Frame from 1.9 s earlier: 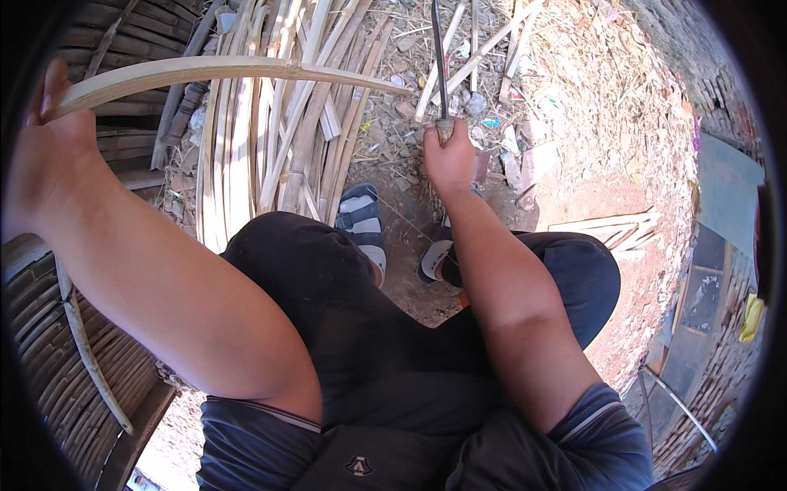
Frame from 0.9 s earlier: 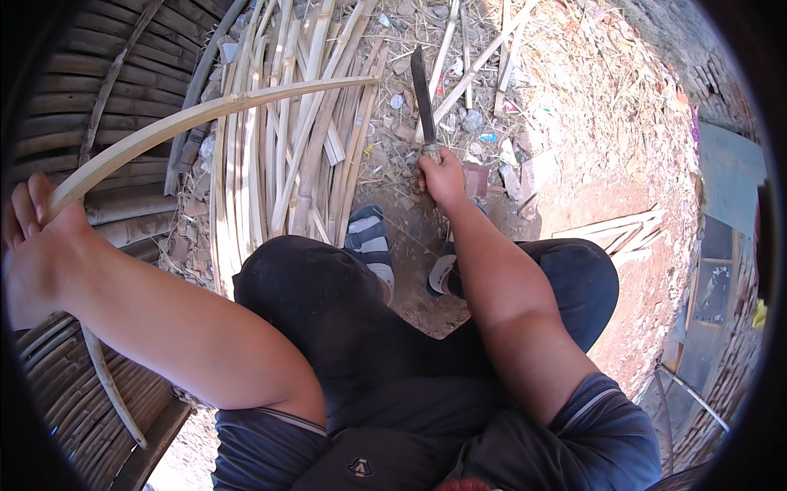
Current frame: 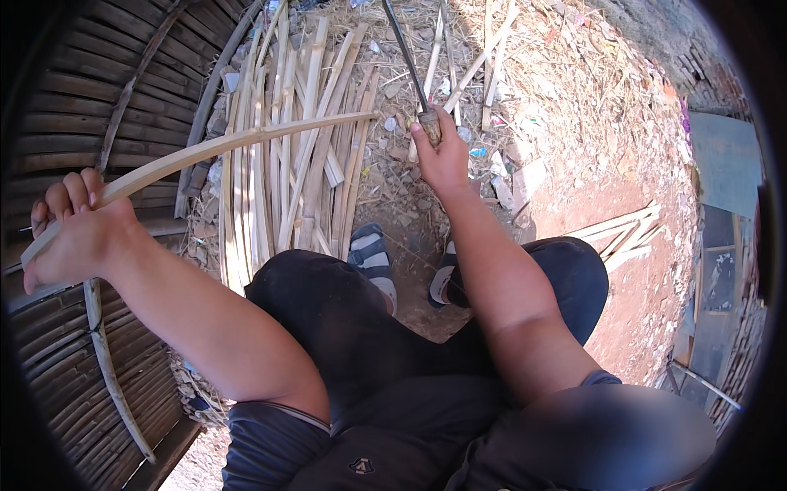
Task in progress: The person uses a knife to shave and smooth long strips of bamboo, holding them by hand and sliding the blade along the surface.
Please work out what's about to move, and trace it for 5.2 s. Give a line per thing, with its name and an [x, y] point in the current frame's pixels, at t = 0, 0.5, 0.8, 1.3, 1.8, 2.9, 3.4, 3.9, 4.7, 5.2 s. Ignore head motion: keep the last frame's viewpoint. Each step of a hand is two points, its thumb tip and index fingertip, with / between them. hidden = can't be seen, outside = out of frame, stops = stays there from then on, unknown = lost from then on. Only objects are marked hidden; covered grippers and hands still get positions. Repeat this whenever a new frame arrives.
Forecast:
long pale bamboo strip: [219, 145] [221, 145] [228, 145] [232, 146] [231, 144] [231, 146] [229, 147] [231, 152] [158, 184] [55, 372]
long dark-bladed knife: [412, 68] [408, 117] [399, 145] [403, 147] [398, 146] [404, 155] [402, 152] [406, 155] [408, 141] [449, 50]
left hand: [24, 292]/[51, 200] [28, 291]/[54, 203] [31, 278]/[62, 192] [34, 269]/[68, 180] [35, 270]/[66, 181] [37, 264]/[70, 174] [45, 263]/[74, 172] [48, 261]/[77, 174] [55, 248]/[88, 150] unknown
right hand: [414, 127]/[431, 111] [408, 170]/[425, 165] [405, 177]/[421, 170] [409, 180]/[425, 172] [404, 183]/[419, 175] [410, 185]/[424, 182] [411, 190]/[424, 182] [415, 192]/[428, 182] [412, 163]/[412, 173] [426, 82]/[422, 83]

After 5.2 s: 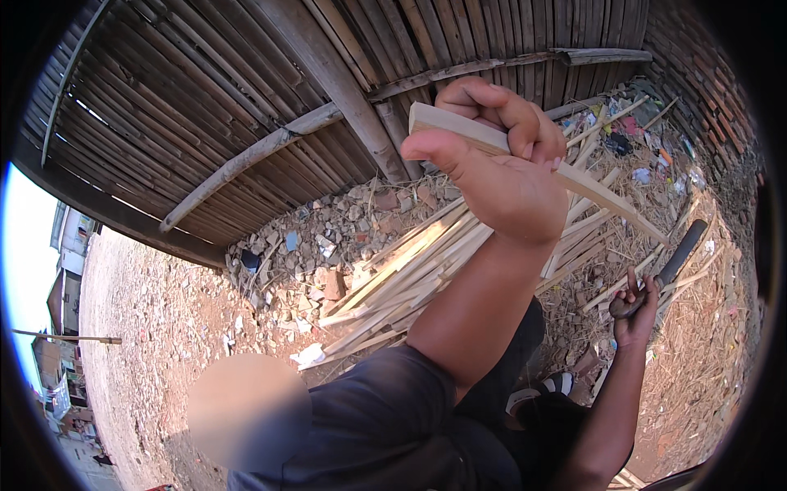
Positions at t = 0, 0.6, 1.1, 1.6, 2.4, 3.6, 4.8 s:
long pale bamboo strip: [575, 180] [476, 304] [542, 341] [518, 368] [531, 299] [512, 319] [470, 275]
long dark-bladed knife: [670, 270] [699, 305] [672, 293] [633, 284] [619, 314] [653, 282] [621, 252]
left hand: [374, 160]/[488, 92] [285, 262]/[370, 212] [430, 370]/[424, 325] [448, 379]/[433, 370] [390, 366]/[379, 360] [377, 365]/[372, 352] [538, 307]/[539, 295]
right hand: [650, 276]/[643, 274] [668, 326]/[664, 311] [627, 343]/[635, 326] [605, 367]/[613, 345] [641, 368]/[651, 358] [642, 352]/[651, 343] [591, 333]/[600, 315]

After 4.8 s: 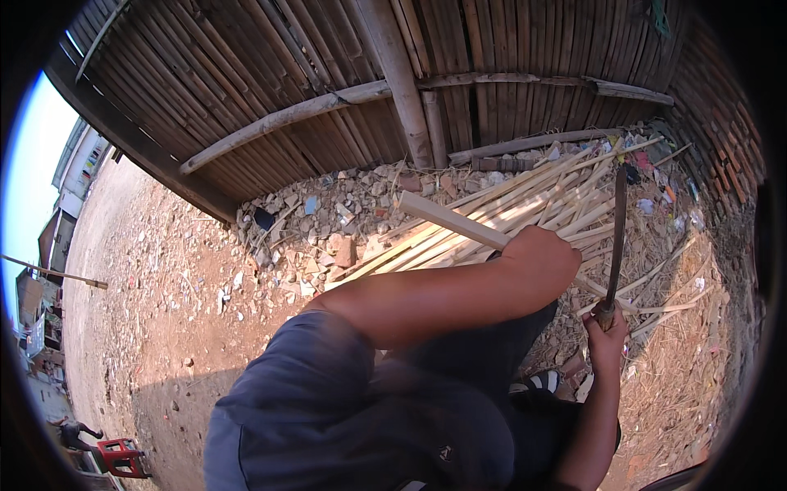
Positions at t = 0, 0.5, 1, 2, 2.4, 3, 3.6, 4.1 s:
long pale bamboo strip: [494, 239] [540, 197] [574, 237] [635, 220] [642, 146] [649, 161] [637, 158] [633, 158]
long dark-bladed knife: [617, 252] [635, 267] [644, 271] [657, 289] [655, 290] [658, 296] [646, 295] [644, 296]
left hand: [549, 272]/[550, 264] [559, 244]/[565, 239] [559, 210]/[566, 196] [654, 176]/[666, 149] [656, 161]/[637, 129] [659, 191]/[643, 154] [640, 179]/[634, 181] [637, 178]/[633, 182]
right hand: [586, 320]/[594, 306] [599, 320]/[608, 301] [610, 317]/[614, 303] [620, 323]/[622, 316] [620, 320]/[624, 315] [622, 323]/[625, 323] [613, 323]/[617, 323] [611, 322]/[614, 323]

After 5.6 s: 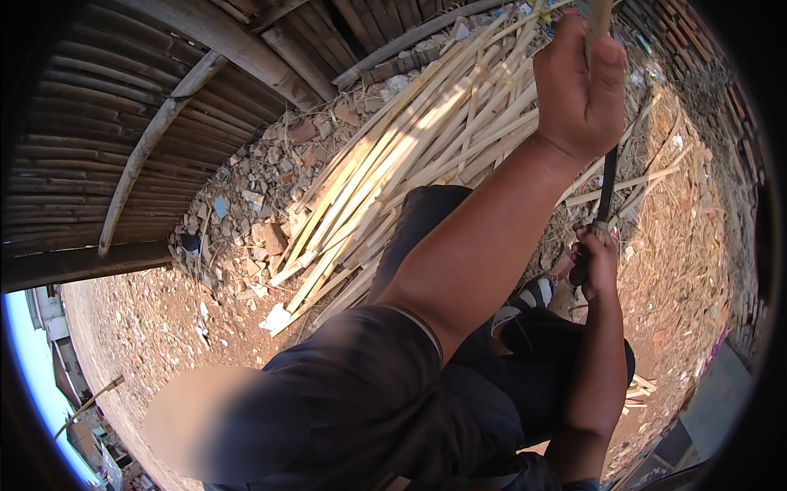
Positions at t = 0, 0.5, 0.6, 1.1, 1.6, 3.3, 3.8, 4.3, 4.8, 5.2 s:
long pale bamboo strip: [599, 22] [588, 147] [592, 146] [595, 151] [548, 120] [529, 111] [522, 107] [545, 108] [555, 117] [557, 118]
long dark-bladed knife: [606, 194] [605, 190] [600, 188] [584, 190] [579, 179] [530, 207] [526, 209] [567, 213] [578, 202] [580, 186]
left hand: [615, 50]/[603, 60] outside/[573, 17] outside/[580, 21] outside/[594, 33] outside outside outside outside/[497, 4] outside/[514, 9] outside/[519, 15]
right hand: [581, 230]/[584, 228] [577, 232]/[578, 234] [574, 232]/[575, 236] [564, 233]/[567, 239] [547, 217]/[556, 224] [524, 225]/[515, 237] [519, 232]/[522, 245] [548, 230]/[536, 241] [557, 216]/[546, 226] [548, 225]/[552, 232]

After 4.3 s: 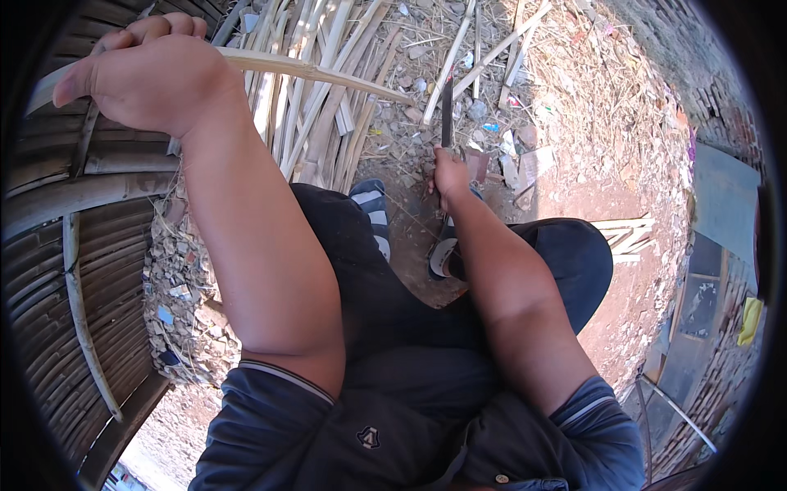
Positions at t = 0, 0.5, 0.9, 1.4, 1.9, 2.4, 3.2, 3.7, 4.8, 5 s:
long pale bamboo strip: [264, 63] [272, 65] [268, 67] [270, 67] [273, 64] [275, 66] [296, 61] stops
long dark-bladed knife: [446, 117] [448, 99] [437, 84] [441, 82] [425, 131] [421, 143] [426, 140] [439, 103] [439, 115] [454, 66]
left hand: [58, 117]/[135, 38] [52, 115]/[139, 31] [55, 105]/[144, 31] [53, 105]/[143, 32] [57, 97]/[144, 31] [142, 36]/[150, 34] [59, 79]/[153, 16] [60, 79]/[149, 20] [74, 66]/[166, 22] [72, 74]/[161, 22]
right hand: [435, 146]/[432, 162] [432, 128]/[430, 143] [425, 144]/[438, 146] [425, 145]/[440, 146] [418, 166]/[427, 174] [415, 172]/[430, 177] [428, 166]/[443, 169] [429, 155]/[444, 159] [426, 142]/[431, 155] [431, 132]/[443, 138]

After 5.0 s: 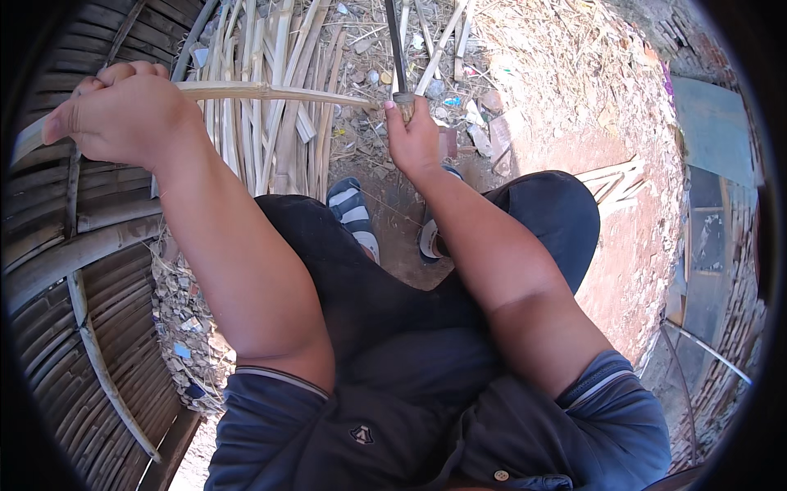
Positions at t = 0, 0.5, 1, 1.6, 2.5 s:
long dark-bladed knife: [397, 52] [394, 98] [400, 51] [428, 44] [423, 46]
left hand: [47, 149]/[107, 89] [46, 149]/[110, 93] [32, 184]/[88, 104] [79, 111]/[87, 92] [77, 104]/[87, 91]
right hand: [388, 120]/[404, 123] [387, 134]/[394, 146] [387, 95]/[399, 95] [409, 82]/[420, 87] [403, 85]/[416, 85]

